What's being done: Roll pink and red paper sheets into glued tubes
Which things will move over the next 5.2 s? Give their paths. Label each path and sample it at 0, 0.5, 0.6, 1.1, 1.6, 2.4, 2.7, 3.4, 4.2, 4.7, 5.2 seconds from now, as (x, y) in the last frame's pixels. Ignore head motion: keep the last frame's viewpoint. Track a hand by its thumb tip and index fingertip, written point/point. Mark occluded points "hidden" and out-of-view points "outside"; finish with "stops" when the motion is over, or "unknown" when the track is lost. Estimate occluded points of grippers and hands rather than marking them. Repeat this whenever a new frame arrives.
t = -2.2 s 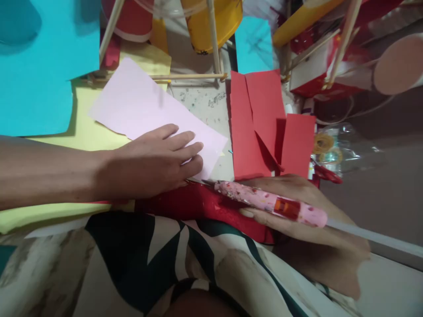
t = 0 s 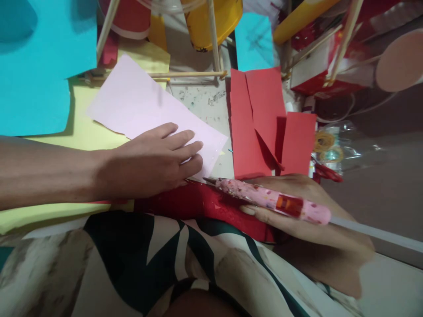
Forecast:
pink paper sheet: (156, 117) (156, 117) (156, 117) (161, 113) (170, 133) (170, 124) (173, 124) (203, 151) (193, 148) (196, 148) (200, 145)
pink hot glue gun: (272, 201) (271, 203) (273, 204) (364, 184) (315, 160) (335, 163) (351, 166) stops
left hand: (188, 177)/(192, 164) (189, 177)/(192, 164) (189, 177)/(192, 164) (188, 176)/(200, 154) (90, 92)/(86, 41) (108, 99)/(112, 54) (104, 90)/(115, 71) (187, 113)/(198, 118) (150, 166)/(154, 162) (162, 171)/(166, 167) (165, 174)/(174, 164)
right hand: (239, 203)/(233, 197) (242, 207)/(230, 196) (242, 209)/(235, 200) (299, 182)/(311, 151) (289, 165)/(309, 165) (264, 157)/(258, 141) (245, 140)/(234, 124) (250, 111)/(243, 79) (223, 119)/(230, 122) (233, 115)/(240, 115) (242, 109)/(254, 113)

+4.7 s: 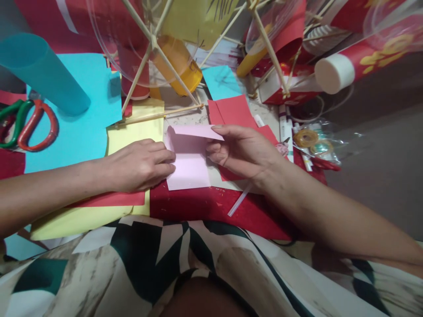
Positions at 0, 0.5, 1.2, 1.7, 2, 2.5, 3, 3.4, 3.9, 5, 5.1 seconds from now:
pink paper sheet: (190, 157) (192, 155) (200, 136) (209, 143) (211, 144) (209, 150) (206, 149) (202, 142) (198, 139) (202, 136) (202, 137)
left hand: (168, 176)/(172, 174) (171, 178)/(177, 171) (173, 158)/(177, 158) (164, 162)/(169, 164) (163, 167)/(171, 171) (163, 176)/(164, 174) (158, 168)/(158, 170) (158, 169)/(160, 169) (158, 169)/(159, 171) (164, 156)/(165, 157) (165, 156)/(162, 159)
right hand: (207, 133)/(215, 132) (212, 129)/(225, 129) (221, 130)/(227, 136) (232, 154)/(237, 148) (232, 159)/(237, 154) (228, 175)/(230, 167) (224, 176)/(227, 166) (224, 166)/(227, 160) (220, 167)/(220, 161) (218, 173)/(225, 157) (216, 170)/(225, 154)

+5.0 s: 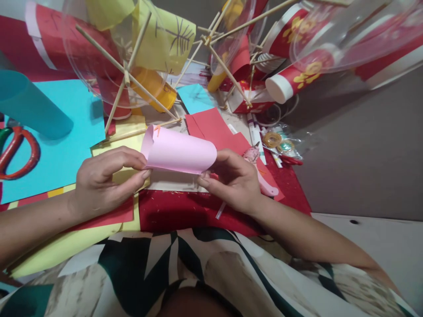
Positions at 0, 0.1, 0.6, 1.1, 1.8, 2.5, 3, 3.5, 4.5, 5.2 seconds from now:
pink paper sheet: (179, 151) (179, 151) (174, 158) (167, 150) (168, 155) (147, 142) (154, 160) (156, 171) (159, 174) (161, 174)
left hand: (147, 171)/(147, 173) (148, 171)/(146, 174) (159, 172)/(147, 190) (152, 157)/(137, 183) (164, 171)/(160, 181) (125, 139)/(128, 141) (129, 147)/(132, 145) (134, 134)/(142, 141) (142, 158)/(143, 162) (145, 157)/(151, 163)
right hand: (197, 182)/(201, 166) (196, 179)/(201, 164) (191, 179)/(194, 164) (191, 168)/(188, 152) (175, 169)/(173, 163) (241, 127)/(246, 107) (214, 167)/(235, 121) (156, 149)/(156, 154) (168, 173)/(167, 168) (169, 166)/(168, 166)

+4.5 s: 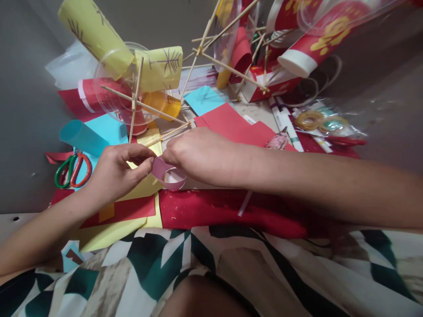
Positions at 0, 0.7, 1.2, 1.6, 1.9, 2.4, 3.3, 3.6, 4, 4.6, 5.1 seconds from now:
pink paper sheet: (169, 173) (170, 173) (171, 176) (161, 151) (165, 162) (168, 166) (158, 138) (162, 137) (154, 132) (160, 137) (180, 126)
left hand: (153, 161)/(155, 165) (154, 161)/(161, 165) (160, 164)/(162, 169) (143, 161)/(156, 154) (138, 178)/(157, 180) (147, 178)/(160, 184) (159, 149)/(159, 157) (160, 148)/(164, 150) (156, 143)/(157, 145) (159, 149)/(161, 154) (145, 138)/(150, 142)
right hand: (178, 172)/(176, 168) (177, 166)/(176, 166) (170, 156)/(173, 162) (188, 103)/(184, 87) (191, 107)/(194, 121) (164, 155)/(167, 158) (164, 139)/(161, 140) (159, 145)/(162, 141) (172, 127)/(170, 136) (165, 151)/(163, 141) (180, 128)/(185, 119)

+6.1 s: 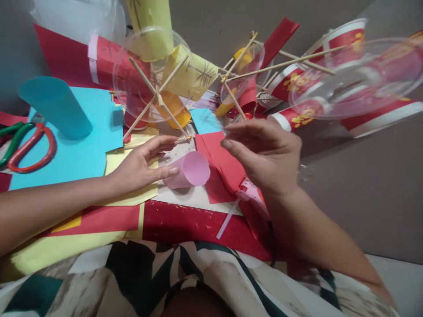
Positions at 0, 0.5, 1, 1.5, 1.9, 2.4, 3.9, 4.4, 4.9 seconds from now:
pink paper sheet: (187, 171) (190, 177) (190, 179) (189, 173) (207, 160) (190, 158) (185, 164) (180, 151) (176, 155)
left hand: (181, 172)/(182, 142) (184, 200)/(191, 144) (181, 200)/(193, 149) (186, 196)/(192, 148) (184, 169)/(187, 126) (192, 200)/(210, 161) (158, 139)/(171, 144) (165, 137)/(173, 144) (171, 148)/(173, 148)
right hand: (223, 144)/(226, 131) (214, 148)/(211, 141) (217, 153)/(211, 132) (196, 175)/(188, 150) (206, 142)/(191, 151) unknown

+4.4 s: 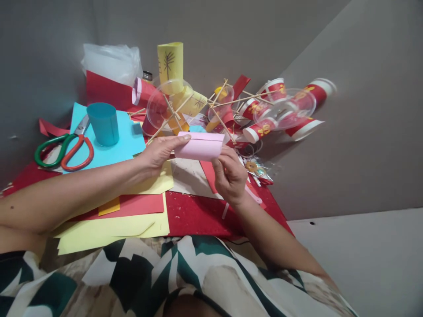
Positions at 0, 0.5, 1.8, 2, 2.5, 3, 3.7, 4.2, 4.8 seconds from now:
pink paper sheet: (199, 145) (195, 149) (198, 159) (197, 159) (198, 162) (203, 159) (200, 163) stops
left hand: (193, 135)/(192, 143) (194, 144)/(192, 146) (198, 160)/(197, 161) (199, 158)/(197, 160) (203, 164)/(197, 164) (195, 154)/(190, 159) (201, 164)/(197, 164) stops
right hand: (211, 162)/(206, 163) (255, 146)/(241, 167) (199, 161)/(194, 158) (201, 161)/(194, 156) (196, 165)/(194, 159) (203, 161)/(203, 157) (200, 165)/(198, 160) (202, 163)/(200, 161) (206, 161)/(202, 168)

